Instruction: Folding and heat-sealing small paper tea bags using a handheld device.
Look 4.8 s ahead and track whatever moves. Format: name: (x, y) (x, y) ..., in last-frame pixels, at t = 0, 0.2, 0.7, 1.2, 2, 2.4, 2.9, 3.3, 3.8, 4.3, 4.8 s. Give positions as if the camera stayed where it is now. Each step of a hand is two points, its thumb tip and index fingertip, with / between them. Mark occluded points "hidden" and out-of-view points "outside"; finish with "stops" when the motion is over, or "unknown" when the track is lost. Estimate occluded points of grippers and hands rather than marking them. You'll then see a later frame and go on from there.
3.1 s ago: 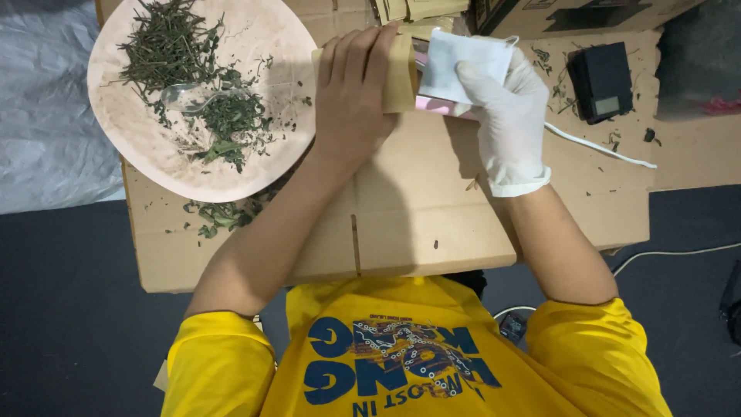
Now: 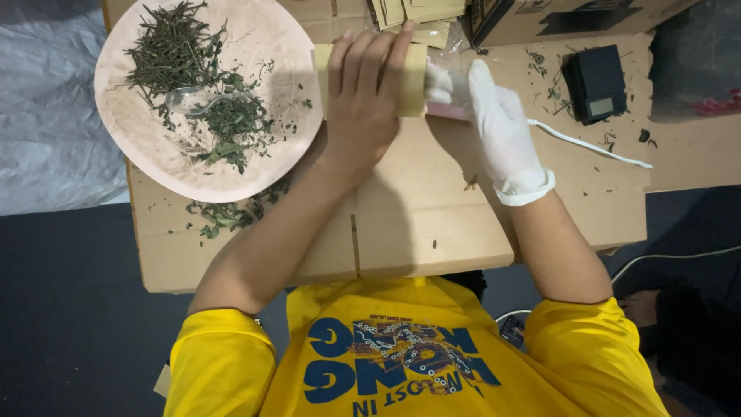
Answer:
tan paper pouch: (376, 80) (373, 76) (377, 82) (377, 81) (399, 121) (405, 114) (408, 108) (411, 100) (364, 61) (365, 78) (396, 104)
pink handheld heat sealer: (459, 109) (459, 109) (459, 109) (459, 109) (459, 109) (459, 109) (459, 109) (459, 109) (464, 99) (479, 66) (453, 100)
left hand: (381, 71)/(407, 30) (375, 71)/(401, 23) (381, 80)/(408, 29) (382, 82)/(408, 29) (414, 125)/(417, 132) (396, 83)/(394, 58) (399, 89)/(399, 65) (401, 88)/(404, 72) (330, 37)/(346, 30) (339, 46)/(338, 37) (388, 83)/(388, 73)
right hand: (473, 65)/(427, 73) (480, 64)/(453, 68) (438, 87)/(439, 72) (442, 91)/(426, 81) (427, 100)/(425, 98) (430, 92)/(434, 62) (442, 82)/(443, 61) (438, 82)/(435, 72) (398, 106)/(452, 82) (449, 73)/(475, 25) (417, 103)/(431, 81)

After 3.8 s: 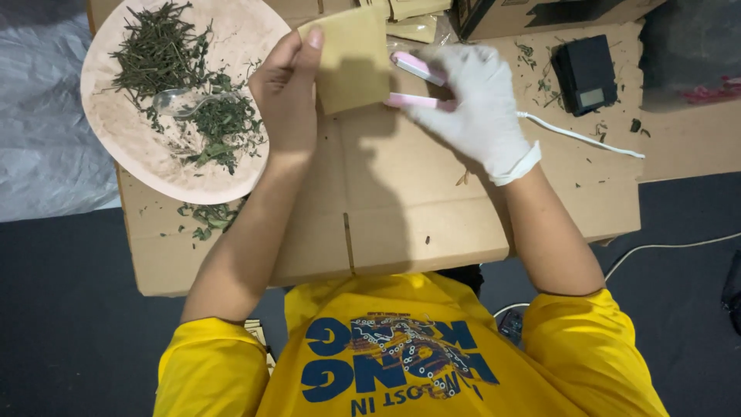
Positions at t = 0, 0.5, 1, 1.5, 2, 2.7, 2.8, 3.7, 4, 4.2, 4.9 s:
tan paper pouch: (350, 60) (352, 77) (383, 102) (388, 117) (387, 119) (387, 118) (387, 117) (375, 102) (347, 77) (366, 97) (391, 39)
pink handheld heat sealer: (446, 95) (456, 62) (433, 97) (432, 104) (428, 106) (428, 107) (430, 104) (440, 96) (449, 79) (444, 85) (459, 73)
left hand: (314, 37)/(331, 30) (324, 45)/(324, 36) (374, 82)/(374, 71) (386, 90)/(384, 84) (388, 93)/(387, 82) (386, 93)/(387, 83) (386, 92)/(386, 85) (354, 69)/(353, 68) (324, 52)/(322, 43) (346, 66)/(345, 55) (391, 107)/(384, 123)
right hand: (386, 104)/(440, 78) (434, 69)/(459, 20) (404, 100)/(417, 78) (404, 105)/(405, 89) (407, 100)/(400, 100) (403, 105)/(401, 96) (404, 107)/(409, 107) (409, 103)/(413, 86) (426, 89)/(432, 69) (418, 94)/(420, 65) (434, 66)/(464, 95)

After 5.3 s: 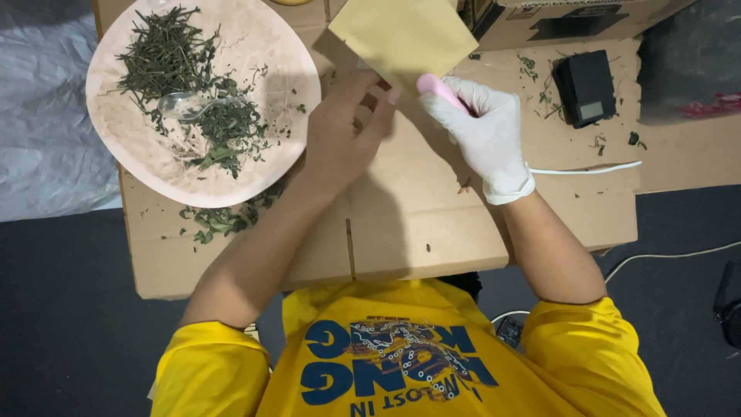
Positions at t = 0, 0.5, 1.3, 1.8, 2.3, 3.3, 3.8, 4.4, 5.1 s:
tan paper pouch: (404, 38) (393, 44) (387, 56) (398, 67) (400, 60) (401, 61) (387, 59) hidden hidden
pink handheld heat sealer: (446, 96) (439, 107) (465, 112) (524, 79) (442, 126) (484, 102) (457, 96) (447, 108) (439, 117)
left hand: (395, 96)/(394, 92) (405, 106)/(415, 125) (408, 120)/(407, 148) (400, 132)/(397, 160) (402, 126)/(409, 147) (416, 130)/(413, 160) (411, 120)/(417, 147) (416, 105)/(416, 96) (414, 122)/(409, 118)
right hand: (422, 83)/(464, 130) (409, 99)/(413, 124) (446, 67)/(431, 107) (520, 28)/(490, 67) (411, 122)/(413, 133) (485, 55)/(471, 98) (445, 83)/(453, 115) (417, 102)/(450, 111) (408, 114)/(447, 128)

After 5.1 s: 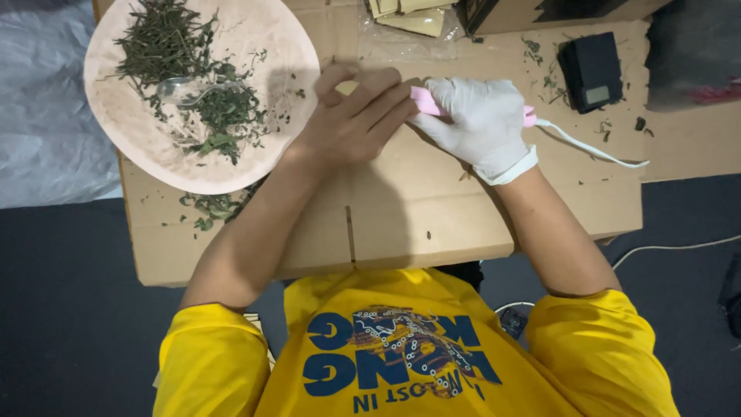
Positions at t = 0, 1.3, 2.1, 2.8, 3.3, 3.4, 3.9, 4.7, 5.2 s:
tan paper pouch: hidden (387, 116) (383, 111) (374, 91) (380, 66) (381, 61) (386, 37) (382, 47) (387, 43)
pink handheld heat sealer: (438, 103) (438, 107) (432, 112) (430, 102) (420, 116) (420, 115) (446, 95) (462, 101) (472, 92)
left hand: (412, 107)/(407, 102) (396, 92)/(398, 86) (383, 83)/(376, 78) (357, 61)/(353, 56) (379, 87)/(376, 83) (383, 88)/(380, 78) (413, 95)/(419, 110) (410, 111)/(404, 138) (410, 108)/(401, 137)
right hand: (406, 100)/(446, 114) (408, 108)/(428, 115) (403, 112)/(459, 136) (403, 143)/(421, 54) (399, 126)/(409, 96) (398, 124)/(417, 116) (427, 71)/(435, 119) (440, 66)/(439, 107) (460, 38)/(451, 82)

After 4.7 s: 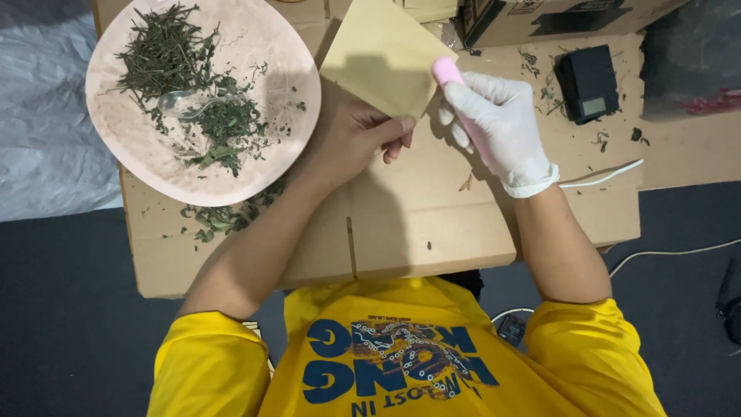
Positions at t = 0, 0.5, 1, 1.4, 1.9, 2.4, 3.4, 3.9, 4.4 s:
tan paper pouch: (386, 58) (390, 54) (396, 50) (393, 65) (389, 85) (385, 104) (392, 125) (403, 114) (395, 102)
pink handheld heat sealer: (465, 111) (475, 103) (465, 90) (434, 108) (430, 111) (440, 92) (441, 117) (460, 102) (460, 101)
left hand: (413, 121)/(407, 147) (413, 117)/(404, 146) (415, 115)/(409, 144) (409, 102)/(406, 81) (400, 121)/(400, 107) (376, 114)/(374, 95) (400, 102)/(400, 93) (385, 92)/(386, 91) (360, 71)/(363, 75)
right hand: (443, 77)/(442, 117) (464, 50)/(454, 93) (447, 80)/(456, 114) (413, 109)/(444, 107) (411, 108)/(424, 102) (419, 100)/(437, 74) (414, 118)/(414, 106) (431, 93)/(467, 133) (434, 89)/(482, 136)

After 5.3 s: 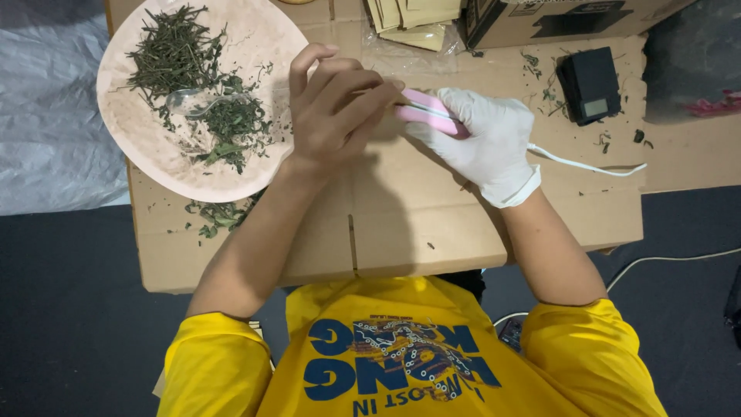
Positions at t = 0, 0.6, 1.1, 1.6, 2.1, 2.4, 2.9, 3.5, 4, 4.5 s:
tan paper pouch: (388, 118) (409, 39) (395, 51) (401, 55) (370, 43) (391, 50) (360, 52) (340, 82) (345, 106) (366, 80)
pink handheld heat sealer: (438, 115) (459, 95) (447, 107) (483, 98) (459, 83) (455, 92) (434, 120) (427, 130) (414, 153) (422, 131)
left hand: (397, 99)/(397, 88) (390, 94)/(410, 98) (409, 107)/(421, 132) (419, 117)/(423, 146) (399, 103)/(414, 123) (412, 112)/(416, 139) (405, 104)/(404, 74) (402, 111)/(407, 117) (359, 104)/(359, 109) (345, 72)/(334, 64)
right hand: (403, 120)/(443, 128) (435, 81)/(486, 124) (429, 93)/(437, 127) (474, 53)/(469, 106) (456, 69)/(468, 113) (442, 70)/(470, 127) (410, 123)/(446, 136) (408, 124)/(441, 136) (384, 155)/(413, 142) (375, 145)/(400, 88)

